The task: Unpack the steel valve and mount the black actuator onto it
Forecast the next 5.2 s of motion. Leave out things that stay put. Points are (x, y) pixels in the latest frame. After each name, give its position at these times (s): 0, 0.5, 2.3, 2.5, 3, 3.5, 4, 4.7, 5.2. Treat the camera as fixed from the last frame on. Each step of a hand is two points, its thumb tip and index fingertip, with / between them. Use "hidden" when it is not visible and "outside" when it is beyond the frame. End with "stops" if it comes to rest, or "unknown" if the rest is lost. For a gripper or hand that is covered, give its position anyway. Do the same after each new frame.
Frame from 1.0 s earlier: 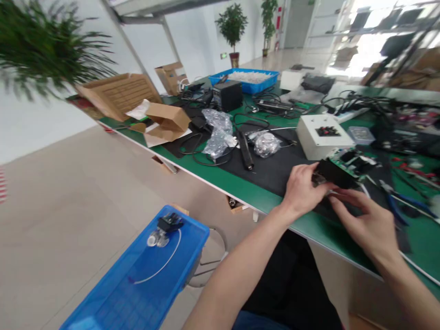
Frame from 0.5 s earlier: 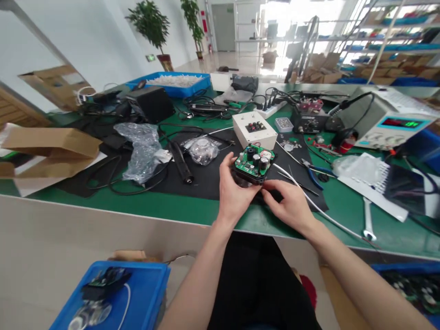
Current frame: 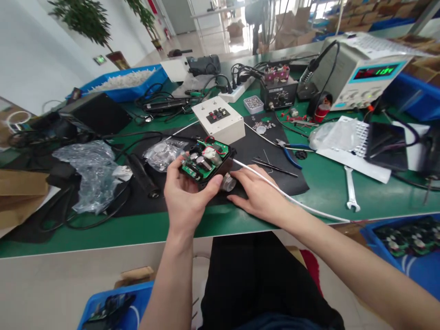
black actuator with green circuit board and white cable: (207, 162) (210, 162) (215, 169) (214, 170) (211, 168) stops
left hand: (223, 175)/(193, 154) (226, 180)/(197, 156) (218, 188)/(198, 175) (209, 192)/(197, 172) (195, 95)/(201, 93) (193, 95)/(199, 96) (202, 118)/(214, 114) (201, 121)/(213, 113) (197, 123)/(210, 116)

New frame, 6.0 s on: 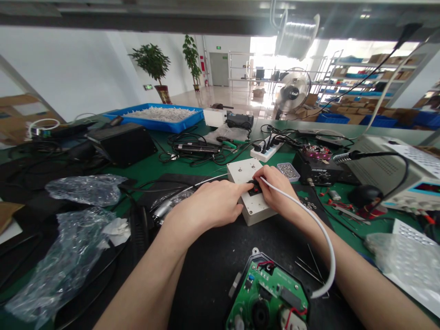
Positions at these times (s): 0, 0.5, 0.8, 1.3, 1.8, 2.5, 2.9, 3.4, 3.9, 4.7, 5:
black actuator with green circuit board and white cable: (268, 297) (268, 297) (268, 297) (268, 297) (268, 297) (266, 310) (272, 309) (209, 267) (212, 281) (214, 295) (214, 295)
steel valve: hidden hidden hidden hidden hidden hidden hidden (260, 300) (264, 308) (276, 315) outside
left hand: (241, 202)/(255, 187) (240, 202)/(254, 187) (240, 184)/(246, 180) (244, 175)/(245, 164) (250, 174)/(238, 133) outside/(230, 283) outside/(245, 291) (232, 279)/(193, 252) (235, 300)/(194, 262) outside/(278, 320) outside
right hand: (259, 178)/(256, 181) (258, 180)/(254, 182) (256, 179)/(254, 180) (255, 178)/(252, 178) (305, 188)/(299, 173) outside/(268, 303) outside/(264, 312) outside/(272, 295) outside unknown

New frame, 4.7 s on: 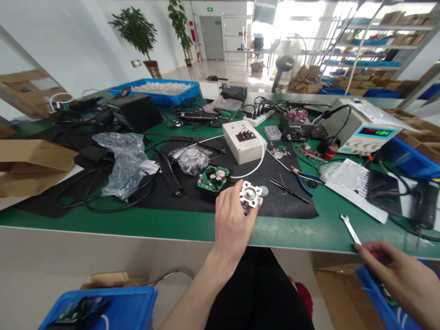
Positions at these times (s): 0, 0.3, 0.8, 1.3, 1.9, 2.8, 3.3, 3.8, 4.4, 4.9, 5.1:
black actuator with green circuit board and white cable: (213, 180) (213, 180) (213, 180) (213, 180) (213, 180) (213, 180) (209, 172) (213, 162) (227, 159) (246, 166) (247, 167)
steel valve: (250, 196) (254, 208) (259, 214) (257, 216) (260, 219) (250, 213) (250, 212) (243, 185) (245, 188) stops
silver open-end wrench: (354, 230) (354, 233) (281, 237) (277, 233) (283, 230) (337, 211) stops
left hand: (255, 200)/(246, 182) (260, 208)/(252, 194) (267, 211)/(260, 198) (268, 213)/(261, 203) (269, 217)/(264, 207) (225, 204)/(204, 178) (218, 174)/(208, 166) (201, 153)/(210, 154) (244, 163)/(220, 151) (263, 176)/(231, 153) (263, 179)/(232, 155)

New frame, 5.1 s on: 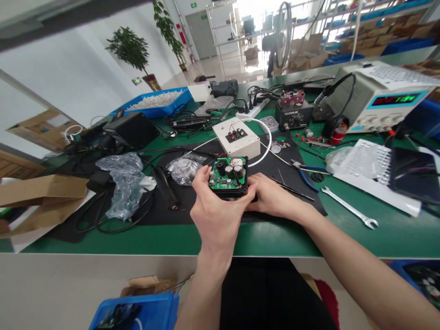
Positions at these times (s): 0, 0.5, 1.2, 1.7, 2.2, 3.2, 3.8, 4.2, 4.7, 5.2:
black actuator with green circuit board and white cable: (228, 176) (225, 174) (228, 173) (233, 175) (232, 176) (236, 160) (233, 164) (236, 170) (228, 163) (232, 170)
steel valve: (242, 195) (243, 196) (242, 195) (237, 198) (233, 200) (238, 188) (241, 190) (247, 195) (240, 190) (242, 202)
left hand: (252, 185)/(210, 165) (245, 179)/(209, 164) (248, 177)/(214, 164) (251, 182)/(219, 168) (256, 194)/(217, 170) (239, 172)/(223, 148) (240, 175)/(216, 156) (245, 187)/(218, 158) (232, 172)/(210, 157) (239, 186)/(218, 154)
right hand: (243, 207)/(244, 196) (244, 208)/(244, 192) (244, 207)/(243, 190) (245, 207)/(246, 197) (244, 207)/(247, 195) (236, 200)/(241, 191) (236, 201)/(239, 190) (238, 205)/(239, 188) (240, 197)/(248, 157) (251, 188)/(239, 172)

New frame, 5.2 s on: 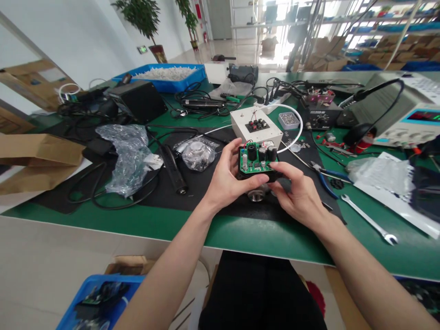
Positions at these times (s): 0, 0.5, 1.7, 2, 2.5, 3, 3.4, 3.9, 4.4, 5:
black actuator with green circuit board and white cable: (258, 162) (262, 169) (262, 166) (265, 170) (262, 166) (262, 168) (263, 170) (264, 171) (263, 170) (267, 153)
left hand: (268, 180)/(246, 141) (268, 195)/(252, 149) (267, 194)/(255, 149) (267, 194)/(257, 147) (266, 191)/(258, 148) (265, 194)/(258, 149) (268, 199)/(259, 152) (268, 203)/(258, 154) (268, 193)/(258, 153) (269, 162)/(260, 145)
right hand: (274, 184)/(270, 165) (277, 195)/(274, 178) (278, 196)/(275, 177) (280, 194)/(278, 179) (279, 190)/(276, 176) (280, 192)/(275, 178) (282, 195)/(276, 183) (276, 185)/(279, 164) (277, 179)/(279, 182) (278, 153)/(280, 163)

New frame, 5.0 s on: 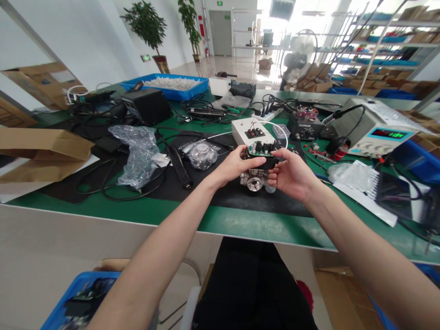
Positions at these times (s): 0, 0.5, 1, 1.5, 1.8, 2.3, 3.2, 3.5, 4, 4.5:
black actuator with green circuit board and white cable: (263, 154) (261, 156) (262, 161) (261, 163) (260, 165) (259, 168) stops
small black round knob: (319, 183) (319, 183) (319, 183) (319, 183) (319, 183) (321, 180) (325, 173) (308, 155) (271, 160) (272, 161)
left hand: (264, 160)/(257, 148) (264, 160)/(257, 148) (265, 174)/(257, 149) (264, 178)/(256, 150) (263, 180)/(255, 150) (261, 184)/(252, 149) (275, 180)/(250, 148) (273, 177)/(252, 150) (271, 177)/(246, 149) (272, 176)/(247, 149)
right hand: (271, 153)/(273, 162) (271, 154)/(273, 163) (275, 165)/(273, 172) (272, 168)/(272, 176) (272, 170)/(272, 178) (298, 175)/(295, 178) (319, 178)/(322, 169) (300, 159)/(304, 152) (276, 155)/(273, 149) (278, 162)/(275, 153)

